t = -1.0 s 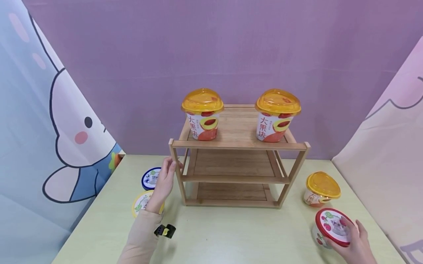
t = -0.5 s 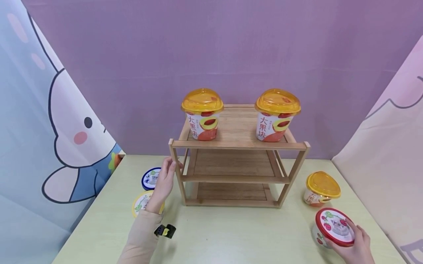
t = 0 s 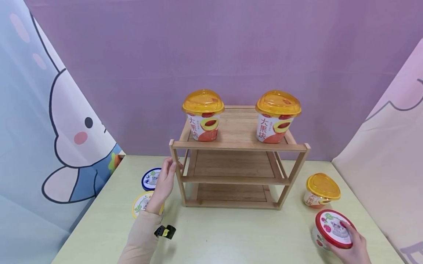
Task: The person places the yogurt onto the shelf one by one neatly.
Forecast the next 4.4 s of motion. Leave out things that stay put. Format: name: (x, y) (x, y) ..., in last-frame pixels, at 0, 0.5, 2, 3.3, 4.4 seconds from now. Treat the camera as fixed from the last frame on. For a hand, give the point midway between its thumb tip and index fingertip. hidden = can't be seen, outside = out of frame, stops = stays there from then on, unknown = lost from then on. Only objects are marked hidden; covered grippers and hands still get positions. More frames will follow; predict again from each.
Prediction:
red-lidded strawberry yogurt cup: (331, 230) (330, 227) (307, 203) (254, 179) (222, 166)
right hand: (334, 233) (334, 228) (309, 204) (257, 181) (223, 162)

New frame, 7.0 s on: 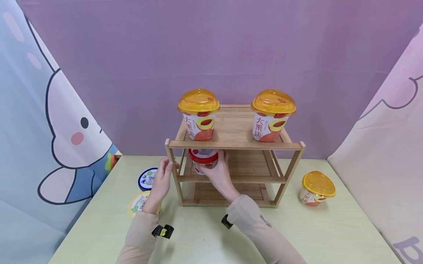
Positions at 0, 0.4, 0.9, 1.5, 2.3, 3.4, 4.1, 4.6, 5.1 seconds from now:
right hand: (205, 153) (208, 158) (218, 166) (232, 181) (262, 193) (302, 191) (317, 184) (314, 183) (313, 186)

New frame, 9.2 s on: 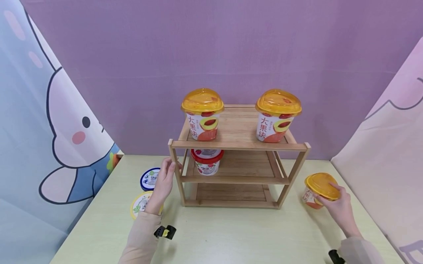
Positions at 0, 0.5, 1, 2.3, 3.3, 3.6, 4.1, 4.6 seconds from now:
orange-lidded peach yogurt cup: (321, 190) (325, 188) (329, 188) (314, 189) (281, 176) (276, 173) (271, 169) (267, 165)
right hand: (323, 190) (328, 188) (333, 189) (317, 193) (283, 177) (279, 172) (273, 167) (270, 156)

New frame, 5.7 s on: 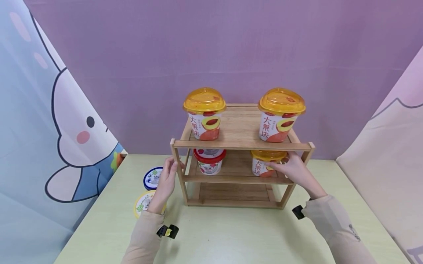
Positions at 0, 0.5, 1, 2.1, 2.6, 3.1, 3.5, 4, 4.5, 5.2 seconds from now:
left hand: (177, 160) (177, 161) (177, 161) (177, 161) (177, 161) (176, 161) (177, 161) (177, 160) (174, 160) (156, 174)
right hand: (269, 151) (270, 152) (276, 154) (306, 171) (311, 167) (306, 161) (303, 160) stops

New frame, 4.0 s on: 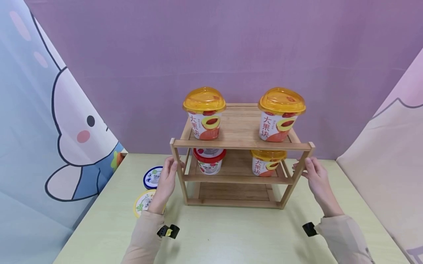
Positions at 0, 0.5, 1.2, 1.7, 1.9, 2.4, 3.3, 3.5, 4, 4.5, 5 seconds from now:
yellow-lidded white yogurt cup: (146, 204) (146, 204) (146, 204) (146, 204) (152, 206) (153, 205) stops
left hand: (177, 160) (174, 159) (156, 174) (152, 192) (152, 195) (154, 203) stops

